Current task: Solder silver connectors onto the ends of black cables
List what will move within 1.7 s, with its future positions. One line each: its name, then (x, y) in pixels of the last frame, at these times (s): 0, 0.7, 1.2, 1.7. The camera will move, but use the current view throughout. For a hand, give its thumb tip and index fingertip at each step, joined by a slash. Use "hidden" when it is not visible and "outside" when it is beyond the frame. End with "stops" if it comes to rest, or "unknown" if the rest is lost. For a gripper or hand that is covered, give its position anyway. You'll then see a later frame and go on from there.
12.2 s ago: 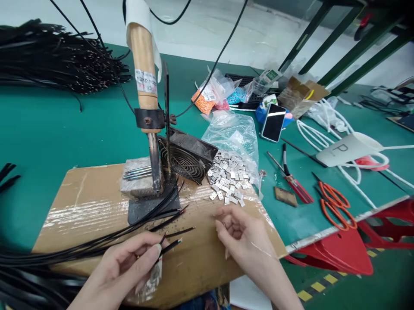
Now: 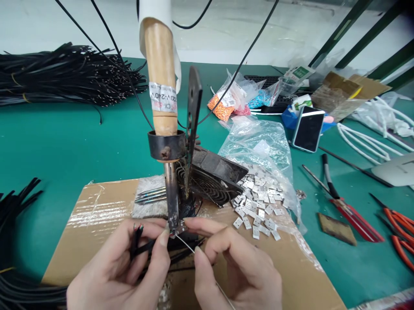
left hand: (162, 237)/(161, 239) (160, 239)/(159, 242) (167, 227)/(157, 234) (163, 239)/(164, 242)

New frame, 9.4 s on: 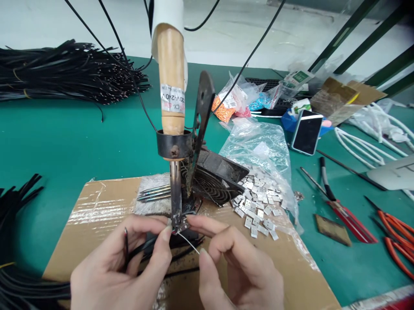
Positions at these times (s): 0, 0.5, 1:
left hand: (163, 232)/(163, 234) (164, 231)/(163, 235) (170, 228)/(164, 233)

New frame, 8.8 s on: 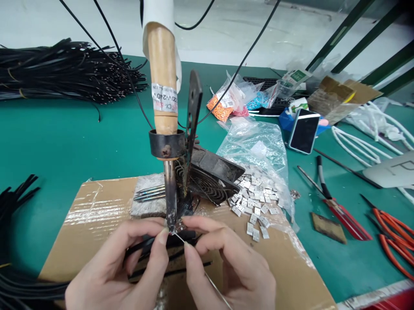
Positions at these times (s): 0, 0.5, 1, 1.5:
left hand: (160, 232)/(158, 232) (177, 222)/(165, 226) (160, 237)/(158, 239) (157, 236)/(155, 237)
right hand: (192, 245)/(192, 265) (191, 246)/(190, 263) (190, 244)/(188, 258) (191, 244)/(185, 259)

